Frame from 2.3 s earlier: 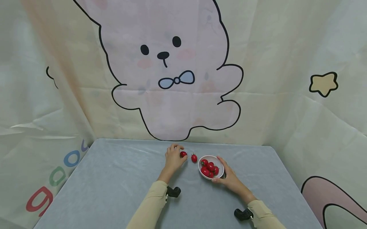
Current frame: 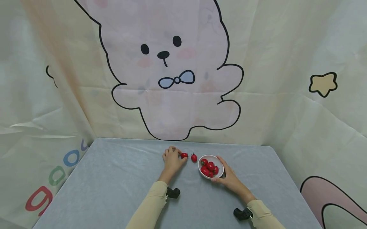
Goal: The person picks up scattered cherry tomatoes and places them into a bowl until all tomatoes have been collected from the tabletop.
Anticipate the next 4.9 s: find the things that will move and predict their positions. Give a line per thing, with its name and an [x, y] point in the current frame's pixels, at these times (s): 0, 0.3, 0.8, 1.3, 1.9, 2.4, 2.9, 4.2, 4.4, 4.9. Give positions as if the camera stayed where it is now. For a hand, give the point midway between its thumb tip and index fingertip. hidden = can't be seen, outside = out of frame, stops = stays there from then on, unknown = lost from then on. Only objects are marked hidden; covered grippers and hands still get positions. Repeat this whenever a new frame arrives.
red cherry tomato: [184, 155] [184, 153] [186, 150] [192, 150] [198, 151] [205, 154] [211, 157] [215, 163] stops
left hand: [186, 157] [186, 156] [189, 152] [194, 151] [201, 153] [208, 156] [214, 159] [215, 161] [212, 158] [202, 154]

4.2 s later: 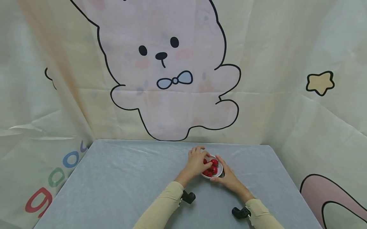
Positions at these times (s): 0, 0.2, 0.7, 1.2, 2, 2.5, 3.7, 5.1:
red cherry tomato: [193, 158] [193, 158] [193, 158] [193, 158] [191, 159] [191, 159] [192, 155] [213, 165]
left hand: [213, 160] [211, 158] [201, 153] [199, 156] [196, 159] [195, 160] [196, 155] [219, 167]

